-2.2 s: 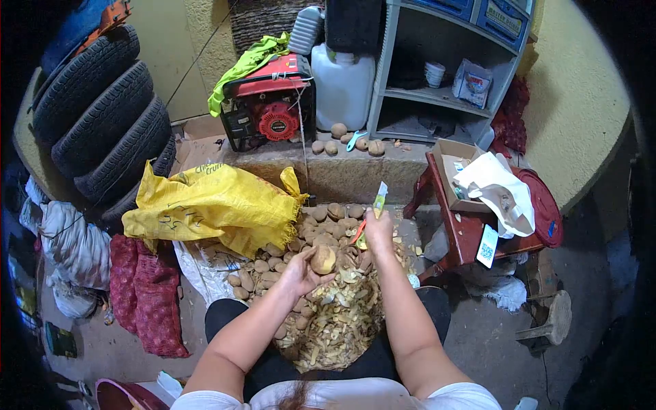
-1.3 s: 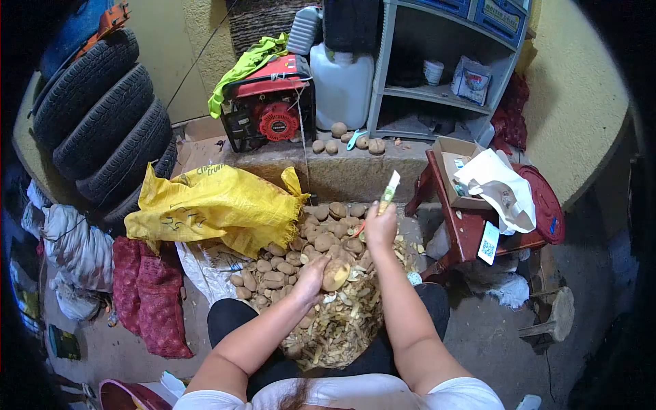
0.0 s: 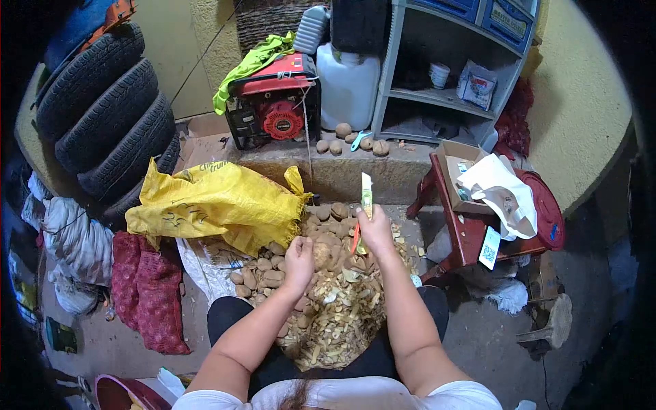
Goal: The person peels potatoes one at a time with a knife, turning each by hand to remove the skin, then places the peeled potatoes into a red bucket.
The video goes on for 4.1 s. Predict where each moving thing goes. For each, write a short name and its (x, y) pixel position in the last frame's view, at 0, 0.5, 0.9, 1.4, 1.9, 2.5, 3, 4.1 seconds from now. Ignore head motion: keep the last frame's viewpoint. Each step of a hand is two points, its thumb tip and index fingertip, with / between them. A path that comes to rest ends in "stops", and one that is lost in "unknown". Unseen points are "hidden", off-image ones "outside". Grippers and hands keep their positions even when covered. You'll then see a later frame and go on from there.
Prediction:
potato: (320, 256) (293, 238) (297, 239) (290, 239) (288, 239) (289, 237) (299, 239) (339, 269)
green and yellow knife: (367, 198) (315, 248) (318, 247) (333, 242) (305, 243) (332, 233) (364, 214) (386, 209)
left hand: (309, 238)/(311, 244) (277, 224)/(280, 232) (286, 225)/(285, 230) (274, 224)/(278, 228) (271, 227)/(282, 224) (276, 225)/(287, 224) (286, 224)/(301, 227) (330, 252)/(337, 256)
right hand: (363, 208)/(368, 213) (326, 265)/(329, 257) (327, 259)/(328, 255) (338, 257)/(343, 250) (316, 259)/(319, 254) (335, 249)/(341, 245) (357, 222)/(359, 226) (375, 215)/(382, 219)

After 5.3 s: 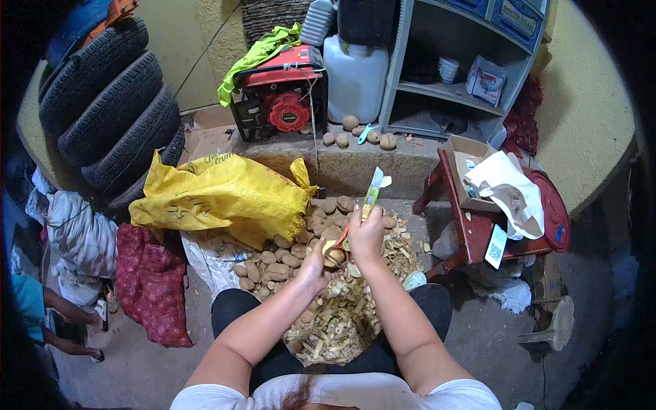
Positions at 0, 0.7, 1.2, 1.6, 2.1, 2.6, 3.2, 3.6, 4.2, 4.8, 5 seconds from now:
potato: (332, 254) (341, 261) (344, 266) (345, 264) (338, 256) (343, 258) (343, 263) (344, 269) (337, 261) (331, 245) (332, 246)
green and yellow knife: (371, 195) (379, 201) (398, 204) (374, 194) (401, 200) (379, 196) (375, 201) (381, 202) (407, 198) (403, 189) (397, 190)
orange vegetable peeler: (341, 237) (355, 240) (376, 230) (351, 243) (379, 224) (353, 237) (352, 242) (362, 236) (383, 222) (376, 224) (369, 221)
left hand: (323, 238)/(337, 244) (352, 277)/(352, 251) (347, 289)/(351, 252) (351, 281)/(348, 250) (342, 261)/(340, 244) (350, 273)/(352, 250) (355, 282)/(351, 251) (349, 293)/(354, 255) (344, 285)/(350, 247) (325, 240)/(335, 237) (323, 237)/(335, 237)
right hand: (357, 208)/(365, 215) (369, 211)/(374, 218) (388, 210)/(394, 216) (364, 209)/(372, 214) (390, 204)/(395, 212) (369, 208)/(374, 213) (366, 212)/(372, 218) (373, 210)/(379, 216) (396, 203)/(397, 212) (391, 199)/(396, 204) (385, 198)/(389, 204)

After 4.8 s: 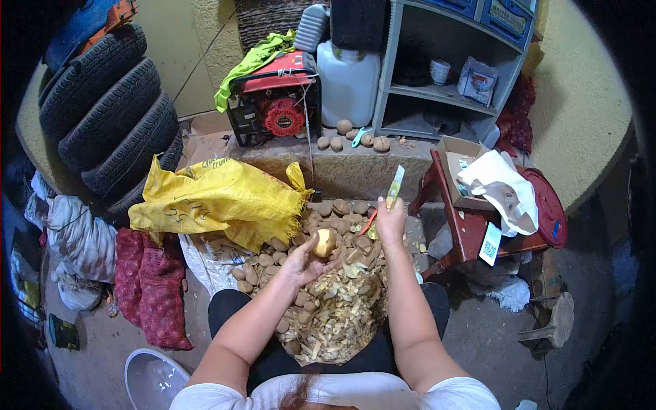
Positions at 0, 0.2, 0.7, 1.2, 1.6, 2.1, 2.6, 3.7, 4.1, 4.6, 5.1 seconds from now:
potato: (324, 243) (325, 244) (332, 257) (336, 262) (334, 262) (337, 263) (332, 258) (330, 259) (334, 263) (328, 255) (334, 262)
green and yellow knife: (394, 189) (388, 189) (375, 199) (378, 196) (391, 195) (398, 195) (386, 193) (365, 196) (381, 201) (407, 189) (392, 200)
orange vegetable peeler: (368, 222) (361, 220) (350, 231) (351, 236) (366, 226) (369, 227) (365, 225) (339, 239) (356, 232) (378, 220) (365, 227)
left hand: (318, 238)/(328, 235) (316, 235)/(328, 236) (325, 242)/(336, 247) (348, 279)/(349, 255) (343, 282)/(342, 257) (346, 282)/(339, 254) (340, 272)/(329, 240) (323, 242)/(338, 251) (330, 245)/(343, 255) (336, 268)/(336, 247) (335, 281)/(341, 256)
right hand: (382, 198)/(388, 203) (375, 197)/(380, 203) (364, 206)/(370, 212) (366, 207)/(373, 212) (378, 203)/(382, 209) (386, 204)/(393, 209) (376, 201)/(379, 208) (354, 211)/(362, 215) (368, 208)/(372, 215) (394, 195)/(399, 201) (380, 205)/(385, 213)

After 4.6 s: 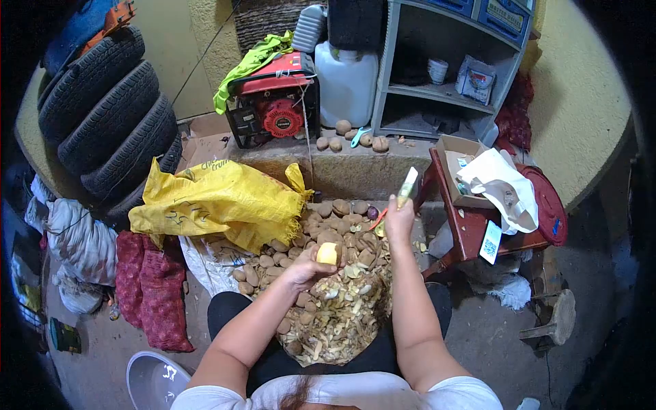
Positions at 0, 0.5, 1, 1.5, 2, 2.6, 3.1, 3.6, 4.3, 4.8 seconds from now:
potato: (328, 255) (334, 263) (329, 254) (334, 260) (331, 253) (341, 263) (330, 254) (334, 256) (336, 262) (337, 261)
green and yellow knife: (406, 189) (392, 199) (372, 195) (371, 204) (396, 197) (370, 195) (394, 195) (378, 192) (376, 193) (372, 192)
orange vegetable peeler: (377, 219) (365, 227) (344, 233) (350, 233) (370, 223) (349, 240) (370, 224) (350, 232) (349, 240) (346, 241)
left hand: (336, 268)/(336, 248) (335, 281)/(341, 256) (321, 238)/(330, 245) (327, 244)/(334, 250) (325, 242)/(334, 241) (347, 279)/(345, 257) (339, 269)/(336, 246) (327, 244)/(340, 250) (331, 250)/(342, 255) (331, 250)/(340, 252)
right hand: (393, 194)/(398, 201) (380, 205)/(385, 212) (360, 205)/(365, 212) (362, 210)/(367, 216) (384, 203)/(387, 210) (360, 206)/(368, 212) (384, 201)/(388, 209) (366, 203)/(371, 209) (365, 206)/(372, 211) (360, 208)/(368, 215)

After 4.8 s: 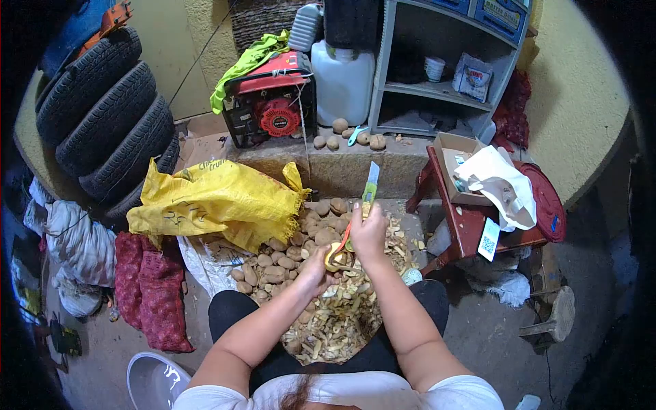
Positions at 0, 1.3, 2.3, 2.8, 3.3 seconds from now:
green and yellow knife: (369, 190) (396, 190) (374, 199) (384, 192) (383, 196)
orange vegetable peeler: (343, 239) (367, 223) (349, 232) (361, 224) (357, 228)
right hand: (357, 206)/(365, 213) (387, 197)/(390, 203) (363, 207)/(369, 213) (373, 199)/(377, 206) (374, 203)/(378, 209)

